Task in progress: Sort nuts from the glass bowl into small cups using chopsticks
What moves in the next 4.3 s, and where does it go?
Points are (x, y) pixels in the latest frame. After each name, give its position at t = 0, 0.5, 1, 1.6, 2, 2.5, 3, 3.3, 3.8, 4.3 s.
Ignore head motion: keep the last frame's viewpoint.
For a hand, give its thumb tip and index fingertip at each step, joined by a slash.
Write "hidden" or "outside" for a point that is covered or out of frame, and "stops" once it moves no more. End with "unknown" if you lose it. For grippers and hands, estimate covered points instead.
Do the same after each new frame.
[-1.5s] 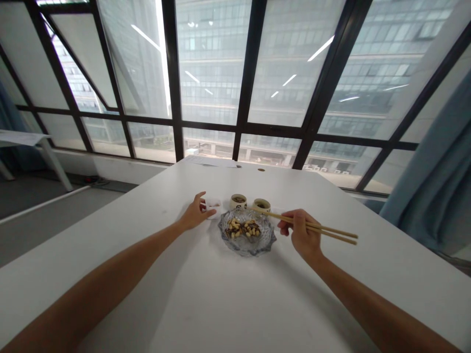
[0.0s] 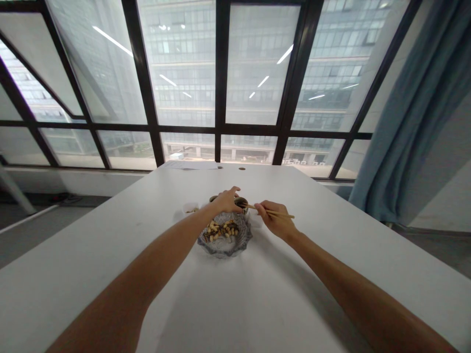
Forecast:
pair of wooden chopsticks: (268, 211) (286, 208) (257, 222) (264, 213) (259, 219) (262, 224) (260, 224) (259, 225) (259, 201) (252, 200)
left hand: (241, 212)/(241, 190) (234, 205)/(233, 194) (187, 205)/(185, 198) (195, 217)/(188, 203) stops
right hand: (255, 204)/(257, 215) (272, 193)/(264, 208) (239, 218)/(254, 232) (262, 198)/(256, 212) (260, 205)/(253, 218) (257, 210)/(250, 220) (255, 213)/(248, 223) (253, 214)/(247, 223) (254, 190)/(249, 199) (241, 189)/(239, 202)

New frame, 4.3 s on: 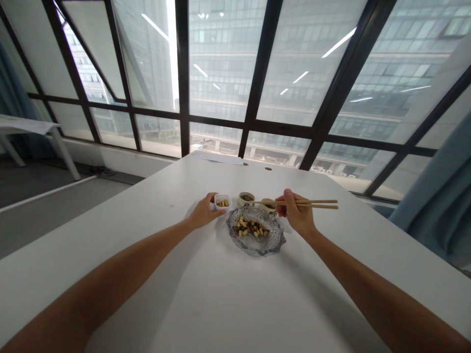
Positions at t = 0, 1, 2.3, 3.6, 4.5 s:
pair of wooden chopsticks: (294, 203) (298, 253) (280, 202) (289, 225) (305, 207)
right hand: (286, 190)/(276, 203) (279, 246)/(276, 244) (274, 190)/(265, 204) (273, 217)/(274, 231) (308, 193)/(294, 206)

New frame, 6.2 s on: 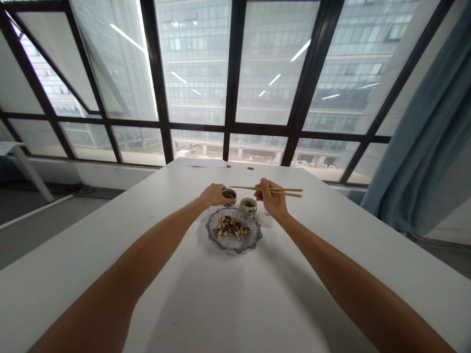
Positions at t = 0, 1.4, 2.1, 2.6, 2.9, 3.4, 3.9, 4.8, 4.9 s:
pair of wooden chopsticks: (266, 189) (280, 219) (278, 232) (284, 213) (286, 211) (277, 215) (289, 206) (263, 203) (245, 201)
left hand: (233, 202)/(227, 194) (206, 212)/(198, 200) (207, 214)/(200, 199) stops
right hand: (262, 179)/(255, 190) (281, 206)/(272, 218) (267, 222)/(261, 232) (275, 204)/(273, 210) (275, 201)/(271, 211) (261, 205)/(262, 221) (284, 190)/(277, 207) (257, 191)/(248, 202) (236, 191)/(232, 202)

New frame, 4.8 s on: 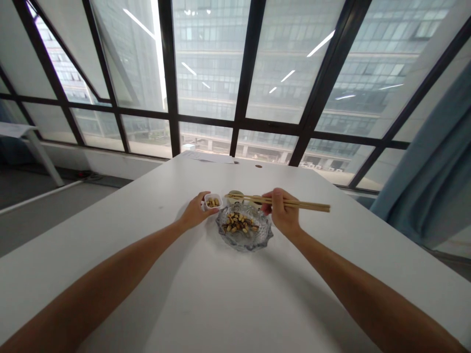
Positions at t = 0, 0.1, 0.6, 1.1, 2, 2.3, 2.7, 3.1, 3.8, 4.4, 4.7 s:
pair of wooden chopsticks: (279, 202) (260, 198) (272, 217) (269, 211) (294, 220) (295, 222) (290, 203) (271, 194) (279, 210) (283, 208) (284, 210)
left hand: (217, 209)/(210, 194) (218, 209)/(211, 193) (217, 209)/(210, 194) (217, 209)/(210, 194) (227, 198)/(219, 182) (243, 201)/(234, 186) (243, 202)/(236, 182) (243, 202)/(236, 183) (210, 198)/(206, 192) (213, 202)/(209, 195) (214, 202)/(209, 195)
right hand: (275, 189)/(262, 199) (252, 187)/(245, 199) (259, 209)/(259, 224) (260, 200)/(258, 213) (287, 206)/(278, 213) (283, 209)/(275, 215) (289, 190)/(277, 198) (266, 184)/(260, 194) (265, 203)/(269, 218) (272, 197)/(272, 212) (272, 200)/(273, 215)

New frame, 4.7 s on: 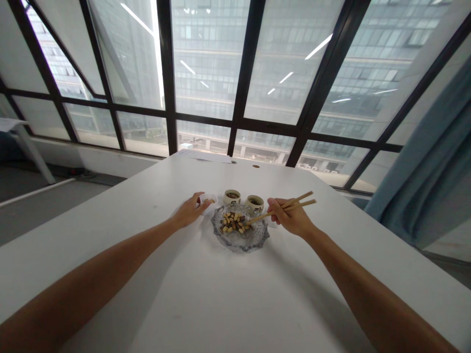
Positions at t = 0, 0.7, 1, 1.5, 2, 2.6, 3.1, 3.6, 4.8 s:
pair of wooden chopsticks: (280, 210) (282, 211) (282, 210) (279, 210) (285, 203) (306, 195) (276, 212) (282, 206) (281, 202)
right hand: (269, 199)/(269, 215) (268, 201)/(270, 216) (270, 200)/(269, 214) (268, 201)/(267, 215) (280, 187)/(274, 205) (297, 182)/(296, 198) (263, 201)/(264, 219) (270, 195)/(268, 209) (282, 184)/(273, 200)

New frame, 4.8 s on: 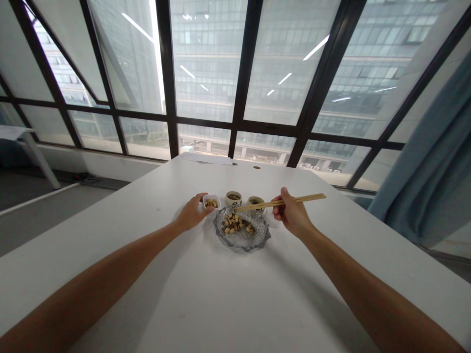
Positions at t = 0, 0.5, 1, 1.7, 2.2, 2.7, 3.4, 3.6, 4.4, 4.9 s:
pair of wooden chopsticks: (281, 203) (292, 199) (301, 198) (277, 196) (283, 209) (288, 213) (286, 226) (287, 229) (288, 226) (286, 223)
left hand: (212, 208)/(207, 195) (212, 201)/(203, 193) (240, 202)/(234, 186) (239, 203)/(236, 185) (238, 202)/(234, 188) (211, 197)/(207, 190) (212, 210)/(204, 197) stops
right hand: (282, 185)/(274, 201) (296, 182)/(283, 197) (307, 182)/(293, 196) (275, 185)/(265, 194) (272, 197)/(269, 212) (274, 202)/(272, 217) (293, 210)/(280, 224) (292, 214)/(276, 226) (295, 210)/(284, 223) (293, 207)/(280, 221)

